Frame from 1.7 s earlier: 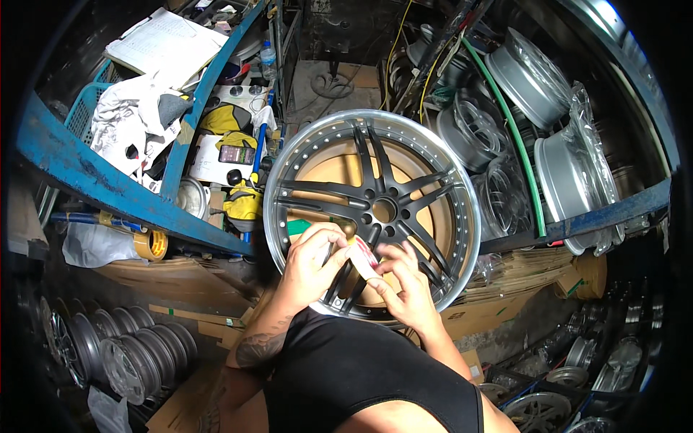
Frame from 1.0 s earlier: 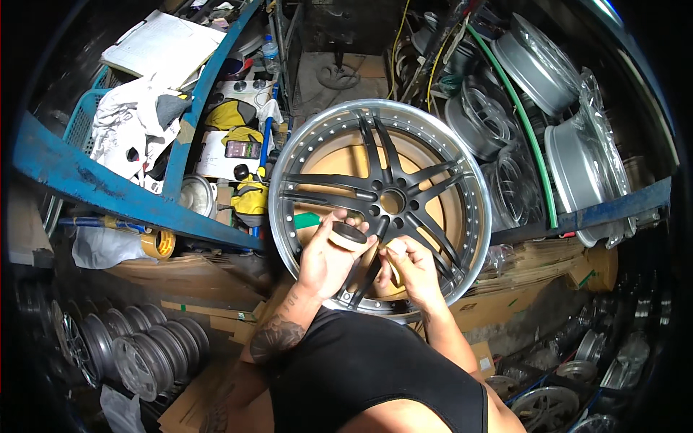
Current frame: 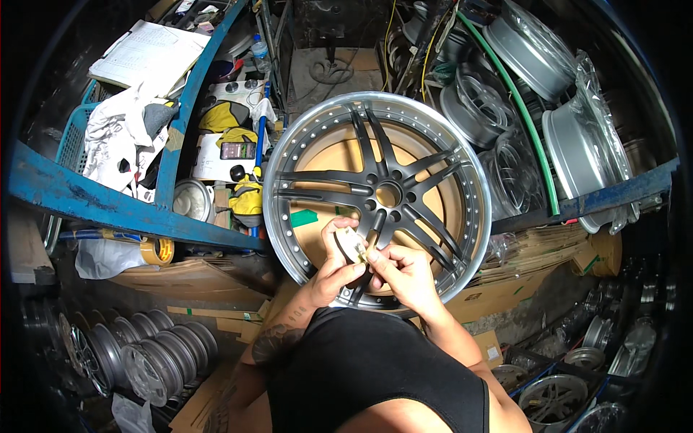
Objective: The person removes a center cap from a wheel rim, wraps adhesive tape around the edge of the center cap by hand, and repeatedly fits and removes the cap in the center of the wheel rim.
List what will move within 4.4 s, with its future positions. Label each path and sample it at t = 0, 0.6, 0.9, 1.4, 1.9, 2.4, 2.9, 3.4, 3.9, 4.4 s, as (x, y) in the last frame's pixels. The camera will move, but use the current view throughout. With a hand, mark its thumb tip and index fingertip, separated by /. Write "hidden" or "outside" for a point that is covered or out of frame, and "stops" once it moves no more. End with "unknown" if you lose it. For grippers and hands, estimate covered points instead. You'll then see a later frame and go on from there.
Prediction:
round wheel center cap: (349, 246) (350, 246) (351, 246) (350, 246) (343, 242) (340, 237) (352, 231) (362, 241) (358, 247) (345, 236)
thin roll of adhesive tape: (379, 266) (373, 273) (374, 273) (375, 273) (373, 272) (373, 271) (380, 271) (384, 276) (383, 280) (376, 275)
left hand: (360, 269)/(346, 219) (380, 273)/(345, 221) (381, 275)/(347, 223) (381, 274)/(348, 221) (348, 243)/(345, 226) (342, 235)/(341, 221) (358, 239)/(353, 209) (447, 426)/(503, 417) (397, 417)/(435, 401) (351, 237)/(352, 219)
right hand: (371, 255)/(369, 270) (364, 255)/(361, 266) (363, 255)/(361, 265) (361, 254)/(364, 266) (360, 258)/(357, 267) (359, 257)/(363, 265) (372, 260)/(370, 245) (382, 271)/(378, 263) (375, 275)/(370, 267) (365, 266)/(361, 252)

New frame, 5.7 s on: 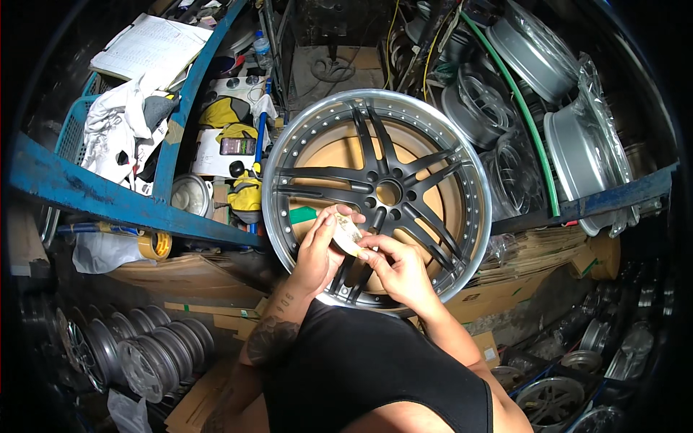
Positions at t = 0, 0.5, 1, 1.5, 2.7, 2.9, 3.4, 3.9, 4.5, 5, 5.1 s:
round wheel center cap: (345, 234) (338, 232) (341, 230) (346, 233) (331, 221) (331, 223) (340, 227) (341, 227) (337, 226) (340, 223) (330, 220)
left hand: (325, 214)/(349, 210) (345, 237)/(343, 210) (341, 231)/(347, 209) (336, 222)/(350, 208) (332, 217)/(339, 203) (331, 218)/(344, 207) (328, 216)/(347, 210) (353, 235)/(346, 208) (334, 220)/(344, 211) (347, 226)/(345, 209) (336, 223)/(340, 212)
right hand: (363, 255)/(361, 244) (365, 253)/(363, 240) (361, 249)/(361, 240) (362, 247)/(362, 241) (364, 250)/(365, 231) (362, 248)/(361, 232) (359, 249)/(356, 237) (362, 248)/(361, 237) (362, 244)/(361, 229) stops

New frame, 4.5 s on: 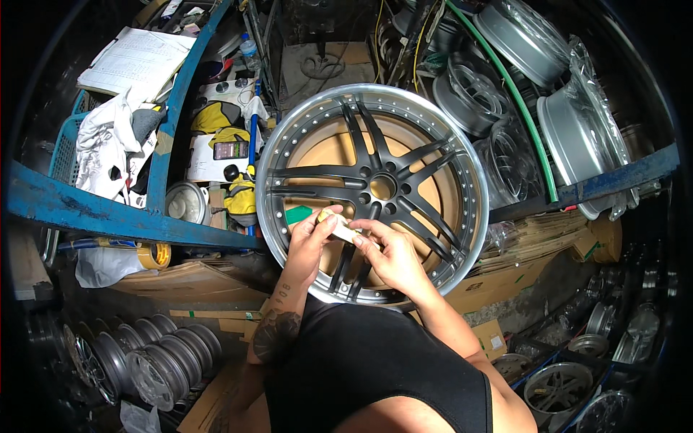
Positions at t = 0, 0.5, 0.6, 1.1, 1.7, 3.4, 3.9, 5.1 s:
left hand: (329, 218)/(339, 207) (342, 223)/(340, 206) (332, 220)/(335, 209) (331, 221)/(345, 220) (330, 220)/(336, 215) (321, 220)/(333, 215) (313, 254)/(331, 210) (345, 234)/(329, 207)
right hand: (358, 240)/(357, 225) (359, 239)/(356, 228) (360, 242)/(356, 224) (361, 242)/(355, 228) (360, 236)/(357, 222) (357, 239)/(359, 214) (352, 261)/(349, 237) (360, 246)/(360, 221)

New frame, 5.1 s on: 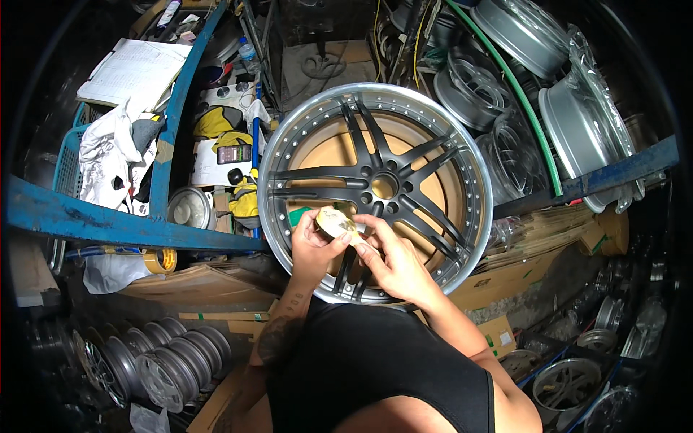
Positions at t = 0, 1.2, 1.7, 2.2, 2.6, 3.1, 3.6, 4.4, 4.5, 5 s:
round wheel center cap: (334, 224) (340, 221) (342, 229) (270, 223) (335, 260) (340, 243) (353, 230) (365, 274) (365, 272) (360, 274)
thin roll of adhesive tape: (371, 249) (388, 244) (388, 253) (474, 221) (543, 235) (529, 187) (523, 183) stops
left hand: (346, 235)/(330, 209) (348, 229)/(339, 198) (359, 245)/(352, 212) (285, 241)/(273, 196) (319, 272)/(349, 235) (316, 233)/(350, 227) (324, 210)/(374, 223) (332, 237)/(388, 250) (334, 236)/(390, 248) (356, 250)/(379, 260)
right hand: (361, 248)/(360, 222) (367, 241)/(372, 236) (372, 251)/(378, 247) (431, 228)/(437, 225) (527, 246)/(537, 235) (520, 197)/(523, 196) (519, 260)/(523, 255) (377, 254)/(372, 249) (377, 255)/(374, 247) (369, 257)/(372, 250)

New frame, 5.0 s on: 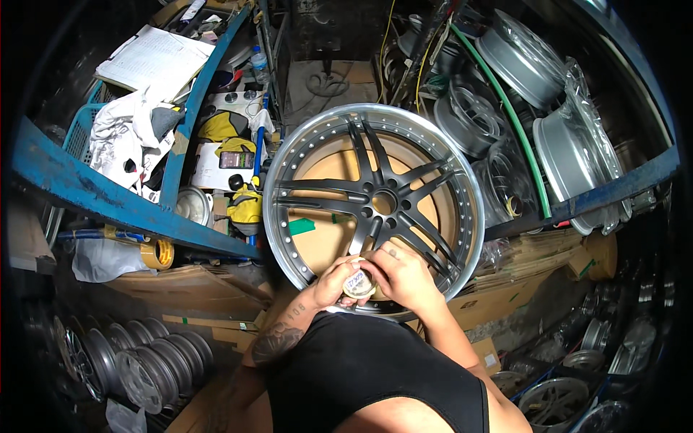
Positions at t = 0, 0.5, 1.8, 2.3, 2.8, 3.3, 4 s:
round wheel center cap: (358, 283) (357, 271) (353, 254) (347, 251) (347, 247) (342, 242) (351, 241)
left hand: (356, 259)/(377, 271) (358, 260)/(371, 270) (348, 251)/(356, 236) (324, 235)/(357, 240) (325, 234)/(355, 238) (321, 237)/(348, 229) (338, 245)/(345, 227)
right hand: (369, 266)/(372, 260) (367, 262)/(365, 254) (367, 249)/(365, 233) (363, 274)/(359, 265) (358, 278)/(348, 264) (350, 269)/(351, 258) (351, 262)/(355, 259)

